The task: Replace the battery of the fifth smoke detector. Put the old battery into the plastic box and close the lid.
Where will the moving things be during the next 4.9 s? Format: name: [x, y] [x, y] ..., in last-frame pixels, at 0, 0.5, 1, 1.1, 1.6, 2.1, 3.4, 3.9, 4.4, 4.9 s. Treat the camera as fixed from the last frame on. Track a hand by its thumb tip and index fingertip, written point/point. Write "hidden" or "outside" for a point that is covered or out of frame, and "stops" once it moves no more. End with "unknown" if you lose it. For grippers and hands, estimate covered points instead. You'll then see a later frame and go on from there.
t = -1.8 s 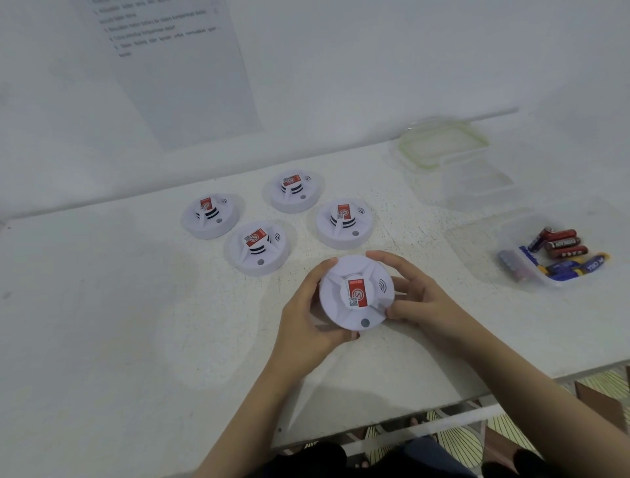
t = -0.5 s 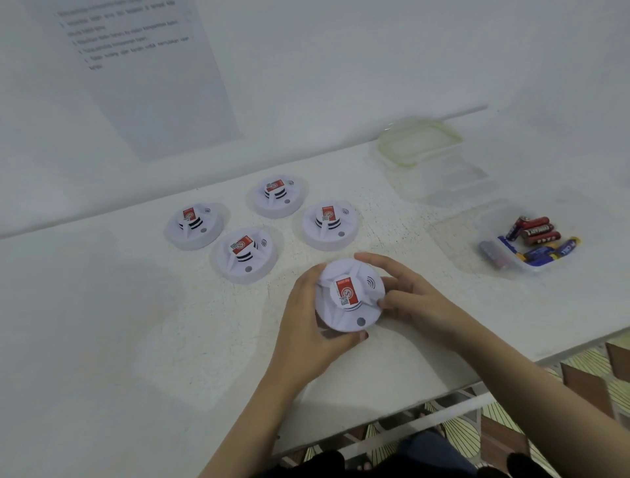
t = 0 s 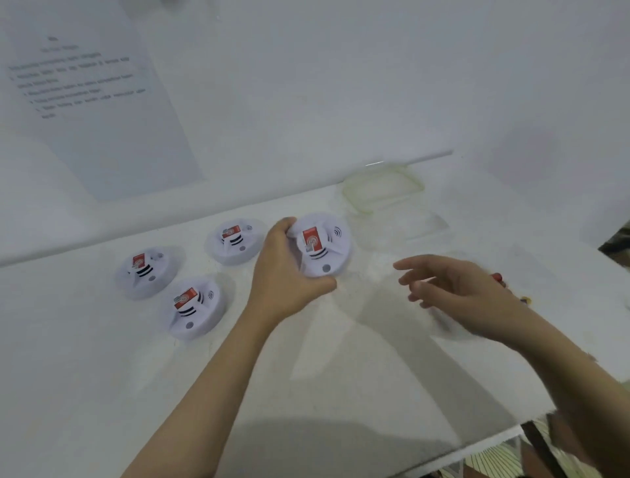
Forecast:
white round smoke detector: [319, 244] [353, 197] [380, 187] stops
clear green-rimmed lid: [382, 185] [382, 185] [382, 185] [383, 182] [393, 158] [419, 213] [426, 205] [441, 205] [435, 207] [428, 208]
empty clear plastic box: [399, 225] [399, 225] [399, 225] [399, 225] [399, 225] [399, 225] [416, 222] [430, 220] [427, 221] [421, 221]
left hand: [333, 278]/[306, 221] [342, 226]/[314, 209] [359, 216]/[365, 199] [359, 214]/[362, 205] [364, 150]/[367, 142] [384, 197]/[372, 197] [422, 200]/[419, 190] [451, 243]/[430, 197] [414, 212]/[418, 193] [425, 228]/[410, 204]
right hand: [412, 284]/[394, 269] [497, 200]/[482, 194] [445, 183]/[423, 177] [437, 190]/[419, 181] [432, 158]/[431, 150] [462, 188]/[450, 179] [459, 212]/[435, 190] [464, 243]/[432, 186] [476, 220]/[435, 194] [451, 233]/[424, 194]

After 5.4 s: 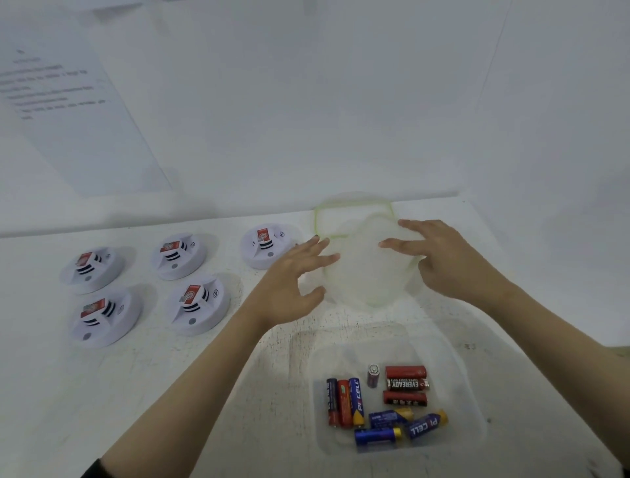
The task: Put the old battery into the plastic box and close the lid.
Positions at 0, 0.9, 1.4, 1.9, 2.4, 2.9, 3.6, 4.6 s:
clear green-rimmed lid: [353, 217] [353, 217] [353, 217] [355, 218] [362, 192] [366, 246] [384, 377] [387, 410]
left hand: [322, 286]/[339, 252] [339, 295]/[337, 259] [324, 255]/[327, 231] [315, 236]/[324, 224] [314, 192]/[316, 187] [296, 218]/[297, 213] [309, 333]/[315, 334] [389, 474]/[388, 387]
right hand: [424, 257]/[380, 236] [373, 290]/[369, 241] [389, 268]/[379, 245] [404, 240]/[386, 224] [402, 188]/[399, 187] [444, 247]/[437, 222] [463, 359]/[475, 316] outside/[393, 382]

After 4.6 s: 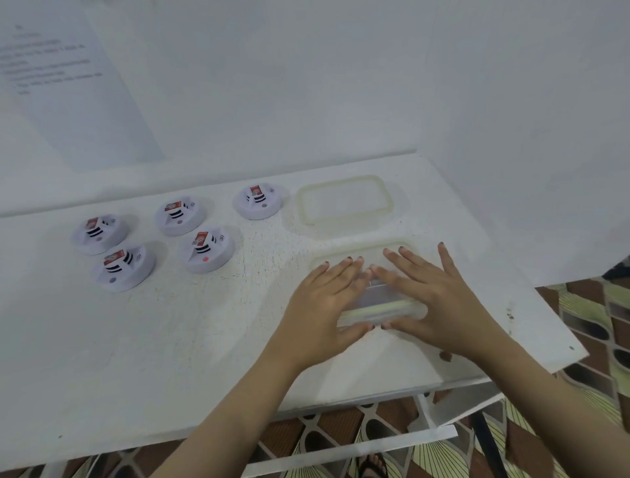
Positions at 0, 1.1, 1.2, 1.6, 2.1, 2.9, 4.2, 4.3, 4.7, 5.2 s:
clear green-rimmed lid: [368, 283] [345, 289] [345, 288] [348, 288] [344, 285] [342, 281] [318, 290] [323, 289] [339, 286] [358, 272]
clear plastic box of batteries: [371, 298] [348, 298] [348, 297] [350, 297] [348, 294] [347, 292] [324, 299] [329, 299] [342, 296] [360, 286]
left hand: [373, 320]/[368, 270] [359, 350]/[359, 295] [355, 345]/[356, 299] [299, 330]/[338, 299] [340, 336]/[322, 272] [325, 325]/[320, 280] [328, 332]/[326, 276] [309, 288]/[308, 258] [296, 278]/[302, 262] [315, 283]/[319, 261]
right hand: [380, 321]/[371, 266] [376, 337]/[368, 295] [374, 335]/[367, 297] [383, 318]/[362, 273] [360, 316]/[365, 270] [361, 310]/[369, 278] [351, 333]/[347, 305] [367, 325]/[355, 293] [387, 284]/[379, 261] [406, 248]/[391, 237]

